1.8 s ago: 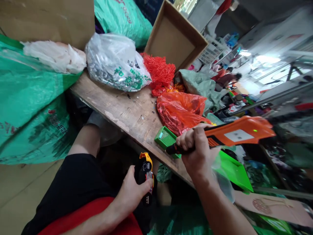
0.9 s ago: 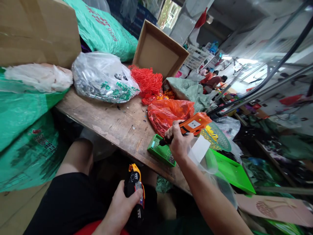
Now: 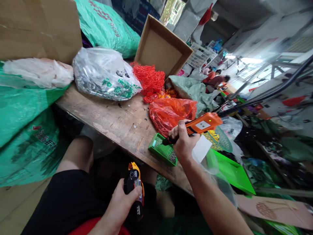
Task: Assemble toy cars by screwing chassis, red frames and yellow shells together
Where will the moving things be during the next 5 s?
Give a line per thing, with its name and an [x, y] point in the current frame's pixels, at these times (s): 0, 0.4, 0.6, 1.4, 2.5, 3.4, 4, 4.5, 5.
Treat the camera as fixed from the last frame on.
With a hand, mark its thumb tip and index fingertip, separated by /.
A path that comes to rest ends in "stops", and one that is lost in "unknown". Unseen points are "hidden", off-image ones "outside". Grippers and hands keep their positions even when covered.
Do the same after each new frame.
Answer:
orange electric screwdriver: [192, 129] [217, 150] [211, 177] [191, 181] [183, 180] [187, 175] [204, 119] [196, 100] [166, 80]
black, red and yellow toy car: [135, 189] [136, 187] [137, 186] [138, 187] [138, 191] [140, 188] [135, 189] [130, 186] [121, 172]
left hand: [141, 183]/[135, 186] [140, 181]/[136, 183] [141, 181]/[137, 183] [143, 183]/[137, 180] [142, 185]/[135, 185] [146, 181]/[139, 182] [131, 182]/[139, 183] [120, 175]/[135, 178] [111, 162]/[126, 161]
right hand: [181, 120]/[182, 124] [187, 137]/[190, 147] [177, 164]/[180, 172] [157, 174]/[161, 180] [152, 175]/[157, 180] [159, 169]/[163, 177] [180, 120]/[183, 119] [179, 104]/[182, 103] [128, 169]/[135, 142]

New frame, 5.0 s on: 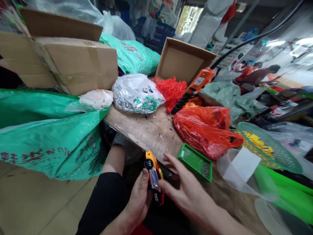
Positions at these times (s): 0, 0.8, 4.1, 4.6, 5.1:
black, red and yellow toy car: [154, 178] [134, 164] hidden hidden hidden
red lattice car frame: hidden hidden [160, 140] [158, 142] [140, 177]
left hand: [145, 167]/[157, 168] [132, 166]/[135, 157] unknown
right hand: [161, 176]/[164, 151] [135, 178]/[131, 157] [162, 131]/[164, 135] [153, 148]/[154, 137] [136, 186]/[137, 166]

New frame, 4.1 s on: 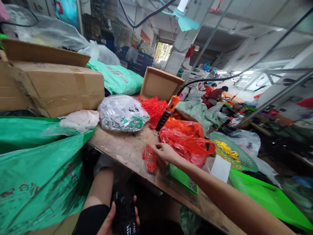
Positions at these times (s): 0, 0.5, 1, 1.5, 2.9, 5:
black toy car chassis: hidden [124, 214] [128, 213] [129, 213] outside hidden
red lattice car frame: [150, 159] [148, 162] [132, 206] [134, 208] [138, 232] hidden
right hand: [152, 149]/[154, 153] [143, 168]/[144, 156] [128, 218]/[129, 192] [128, 221]/[136, 192] [137, 202]/[138, 201] unknown

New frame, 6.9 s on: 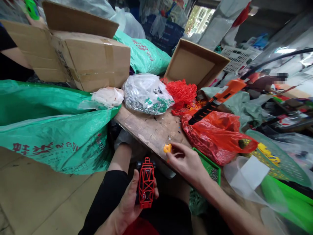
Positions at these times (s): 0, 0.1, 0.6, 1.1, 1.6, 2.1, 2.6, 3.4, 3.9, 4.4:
black toy car chassis: [146, 185] [147, 184] [149, 184] [151, 188] [157, 193] [169, 207] [173, 214] [173, 216] [174, 217] [163, 211]
red lattice car frame: [147, 183] [149, 183] [156, 193] [159, 197] [168, 202] hidden hidden hidden hidden [171, 233]
yellow car shell with blue stripes: [168, 149] [163, 162] [160, 171] [163, 175] [173, 185] [190, 205] [196, 210] [195, 214] [194, 214] [178, 201]
left hand: [138, 170]/[152, 176] [139, 170]/[153, 176] [153, 180]/[160, 176] [155, 185]/[163, 180] [164, 204]/[165, 184] [181, 232]/[168, 190] outside/[170, 195] outside/[170, 196] outside/[173, 200] [170, 208]/[175, 218]
right hand: [166, 153]/[167, 147] [163, 165]/[163, 155] [160, 177]/[162, 165] [163, 183]/[166, 166] [174, 198]/[176, 176] [191, 224]/[190, 192] [197, 233]/[194, 197] outside/[193, 200] outside/[194, 203] [172, 209]/[178, 201]

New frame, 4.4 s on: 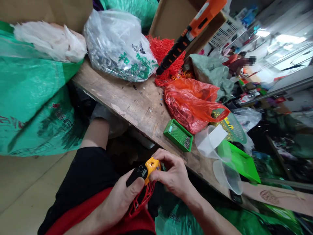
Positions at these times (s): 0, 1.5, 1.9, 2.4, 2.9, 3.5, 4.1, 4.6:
orange electric screwdriver: [188, 35] [188, 35] [188, 35] [188, 35] [188, 35] [189, 40] [235, 98] [220, 113]
black toy car chassis: [137, 180] [135, 193] [136, 195] [135, 195] [132, 190] [134, 179] [139, 180] [147, 174]
red lattice car frame: [143, 196] [135, 193] [137, 193] [136, 193] [133, 189] [134, 180] [139, 182] [147, 176]
yellow car shell with blue stripes: [152, 168] [140, 169] [141, 170] [139, 167] [135, 165] [136, 165] [141, 165] [148, 159]
left hand: [144, 177]/[149, 182] [129, 170]/[147, 177] [131, 168]/[149, 181] [129, 164]/[149, 179] [128, 161]/[145, 177] [129, 159]/[145, 177] [136, 160]/[149, 170] [144, 154]/[156, 168]
right hand: [145, 177]/[153, 168] [139, 172]/[138, 168] [136, 166]/[139, 168] [140, 158]/[136, 155] [219, 88]/[232, 78] [172, 45]/[180, 43] [213, 92]/[212, 91] [206, 102]/[204, 107]

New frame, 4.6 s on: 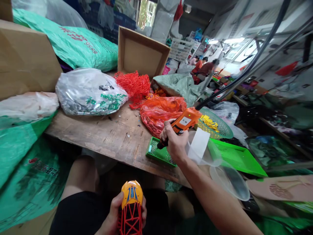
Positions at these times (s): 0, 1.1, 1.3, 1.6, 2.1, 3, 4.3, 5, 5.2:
orange electric screwdriver: [179, 127] [177, 128] [177, 128] [177, 128] [183, 128] [181, 174] [178, 178] [187, 138] [179, 130]
black toy car chassis: [131, 215] [132, 214] [132, 214] [131, 213] [133, 212] [141, 210] [143, 213] [141, 212] [140, 213]
red lattice car frame: [131, 217] [132, 216] [132, 216] [131, 215] [133, 213] [141, 208] stops
yellow car shell with blue stripes: [132, 193] [132, 193] [132, 193] [132, 192] [133, 189] [141, 183] stops
left hand: [126, 189]/[142, 202] [127, 189]/[144, 207] [126, 188]/[143, 207] [125, 189]/[142, 207] [129, 186]/[143, 201] [134, 181]/[151, 192] [136, 182]/[150, 191] [136, 180]/[151, 194] [136, 181]/[150, 196]
right hand: [164, 121]/[168, 124] [164, 122]/[167, 125] [164, 122]/[167, 125] [164, 122]/[167, 126] [169, 121]/[173, 125] [159, 167]/[161, 169] [158, 168]/[162, 177] [170, 129]/[174, 133] [167, 123]/[171, 126]

